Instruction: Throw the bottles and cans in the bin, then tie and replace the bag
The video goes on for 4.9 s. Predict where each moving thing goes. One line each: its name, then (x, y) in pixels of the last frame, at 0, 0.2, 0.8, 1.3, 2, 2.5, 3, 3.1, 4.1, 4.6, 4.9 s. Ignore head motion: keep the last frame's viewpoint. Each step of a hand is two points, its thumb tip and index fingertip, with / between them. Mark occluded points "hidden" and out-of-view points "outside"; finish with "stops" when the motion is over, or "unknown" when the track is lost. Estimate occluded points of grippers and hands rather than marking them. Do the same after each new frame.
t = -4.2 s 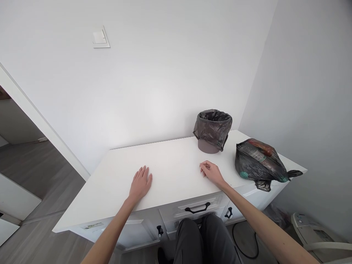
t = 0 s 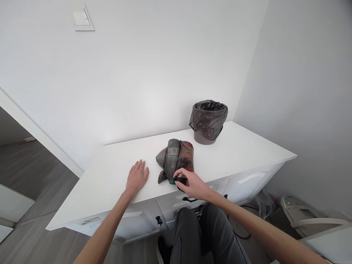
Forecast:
dark translucent trash bag: (176, 159) (178, 162) (185, 167) (187, 164) (186, 167) (186, 166) (180, 162) (179, 163) (177, 169) (174, 171) (174, 171)
left hand: (147, 169)/(146, 163) (147, 167)/(148, 163) (179, 161)/(175, 146) (174, 146)/(173, 146) (172, 162)/(171, 148) (162, 159)/(164, 155) (144, 152)/(149, 154) (140, 152)/(145, 154) (155, 176)/(152, 167) (149, 188)/(147, 190) (143, 178)/(142, 177)
right hand: (177, 183)/(174, 178) (180, 171)/(178, 167) (177, 137)/(176, 135) (204, 133)/(199, 134) (188, 161)/(189, 161) (198, 162)/(193, 151) (203, 147)/(197, 149) (205, 147)/(198, 148) (201, 170)/(198, 169) (199, 175)/(194, 173) (199, 174)/(193, 172)

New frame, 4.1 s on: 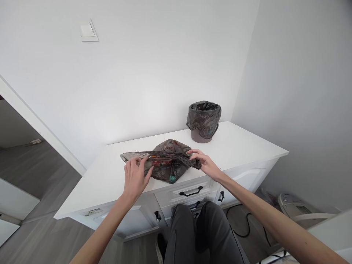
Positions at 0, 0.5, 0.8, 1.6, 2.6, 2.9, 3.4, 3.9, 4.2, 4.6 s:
dark translucent trash bag: (168, 160) (166, 162) (168, 164) (168, 163) (160, 167) (161, 167) (159, 168) (161, 168) (164, 166) (167, 161)
clear bottle with teal cap: hidden hidden hidden (149, 169) (114, 159) (101, 156) stops
left hand: (152, 169)/(149, 161) (146, 180)/(144, 182) (141, 171)/(141, 171) (142, 176)/(142, 170) unknown

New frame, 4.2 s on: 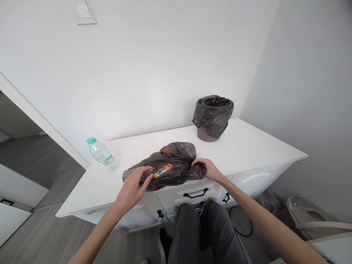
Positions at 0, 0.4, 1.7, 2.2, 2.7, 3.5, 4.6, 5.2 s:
orange soda can: (162, 171) (166, 174) (96, 177) (101, 170) stops
clear bottle with teal cap: hidden hidden hidden hidden hidden hidden (176, 170) (115, 152)
left hand: (150, 174)/(151, 170) (170, 182)/(163, 168) (102, 172)/(79, 171) (108, 172)/(85, 167) unknown

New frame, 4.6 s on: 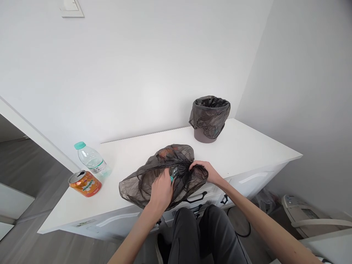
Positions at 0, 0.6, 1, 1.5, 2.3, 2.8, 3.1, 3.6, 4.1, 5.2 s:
clear bottle with teal cap: (174, 175) (105, 159) (98, 164) (98, 168) (87, 166) stops
left hand: (170, 181)/(170, 171) (96, 147)/(88, 143) (96, 148)/(88, 146) (93, 151)/(84, 149) (108, 161)/(102, 165) (166, 187)/(172, 183) (169, 177)/(170, 169) (166, 175)/(162, 167) (170, 168)/(167, 163) (170, 159)/(172, 157)

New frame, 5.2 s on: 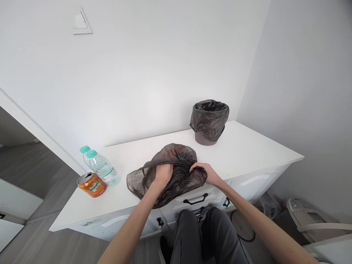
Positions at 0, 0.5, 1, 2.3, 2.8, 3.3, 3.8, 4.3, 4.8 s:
orange soda can: hidden (154, 191) (112, 186) (109, 182) (108, 183) (106, 184) (110, 180) (106, 191) (107, 191)
left hand: (171, 161)/(173, 159) (140, 197)/(144, 185) (99, 199)/(110, 184) (107, 187)/(114, 183) (108, 187)/(111, 184) (110, 189)/(100, 187) (111, 185)/(102, 177) (111, 186)/(98, 179) (109, 185)/(98, 181)

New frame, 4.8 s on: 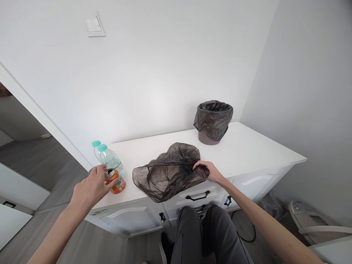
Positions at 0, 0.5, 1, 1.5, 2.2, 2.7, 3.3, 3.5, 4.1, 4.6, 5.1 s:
left hand: (119, 176)/(108, 172) (140, 180)/(136, 180) (165, 201)/(167, 186) (156, 168)/(167, 168) (150, 174)/(141, 163) (156, 183)/(159, 172) stops
right hand: (201, 173)/(194, 171) (201, 173)/(194, 170) (201, 171)/(194, 168) (191, 192)/(174, 189) (189, 162)/(185, 155) (184, 167)/(183, 158) stops

